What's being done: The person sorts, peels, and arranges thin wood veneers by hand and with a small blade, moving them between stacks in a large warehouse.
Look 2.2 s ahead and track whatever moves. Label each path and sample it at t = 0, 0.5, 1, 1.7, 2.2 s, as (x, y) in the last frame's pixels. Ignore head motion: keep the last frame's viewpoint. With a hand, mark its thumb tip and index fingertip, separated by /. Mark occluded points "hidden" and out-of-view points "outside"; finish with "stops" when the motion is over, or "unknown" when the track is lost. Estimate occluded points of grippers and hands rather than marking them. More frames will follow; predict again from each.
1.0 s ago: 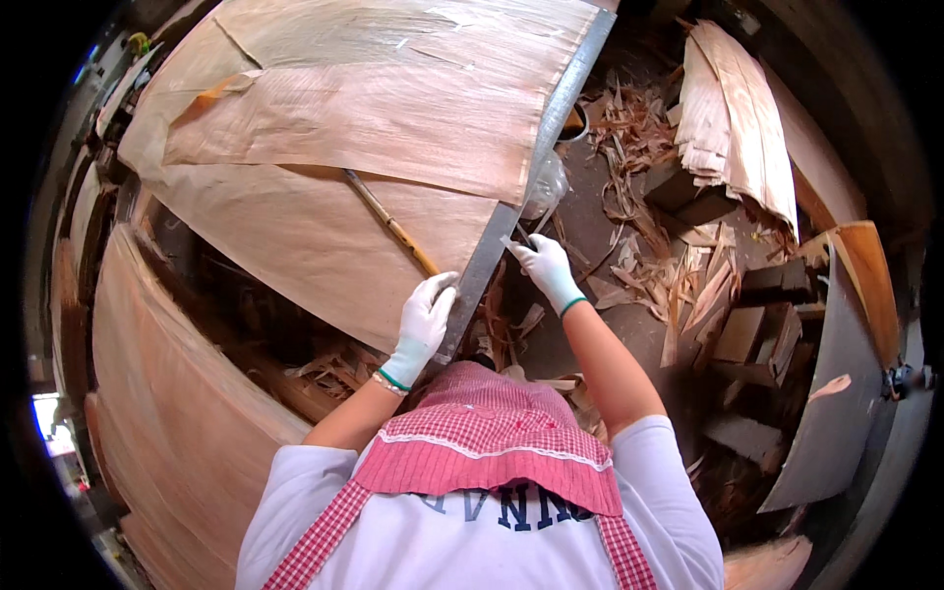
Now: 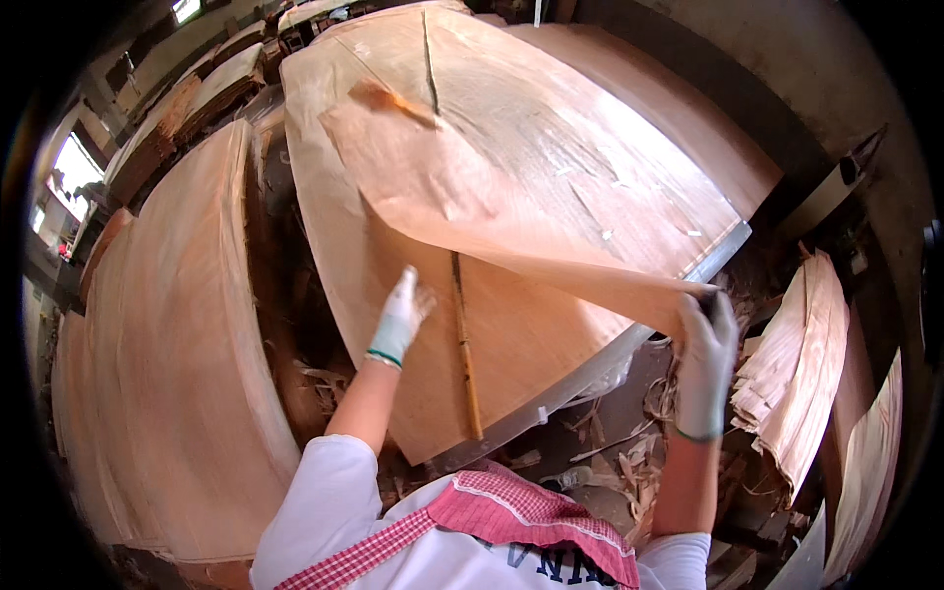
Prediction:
long thin wood veneer sheet: (479, 218) (714, 325) (753, 385) (867, 380) (863, 445)
left hand: (409, 271)/(419, 276) (463, 219)/(480, 219) (583, 164)/(583, 169) (866, 273)/(865, 273) (867, 379)/(867, 380)
right hand: (693, 307)/(694, 305) (855, 490)/(857, 478) (854, 459)/(856, 455) (833, 570)/(830, 566) unknown

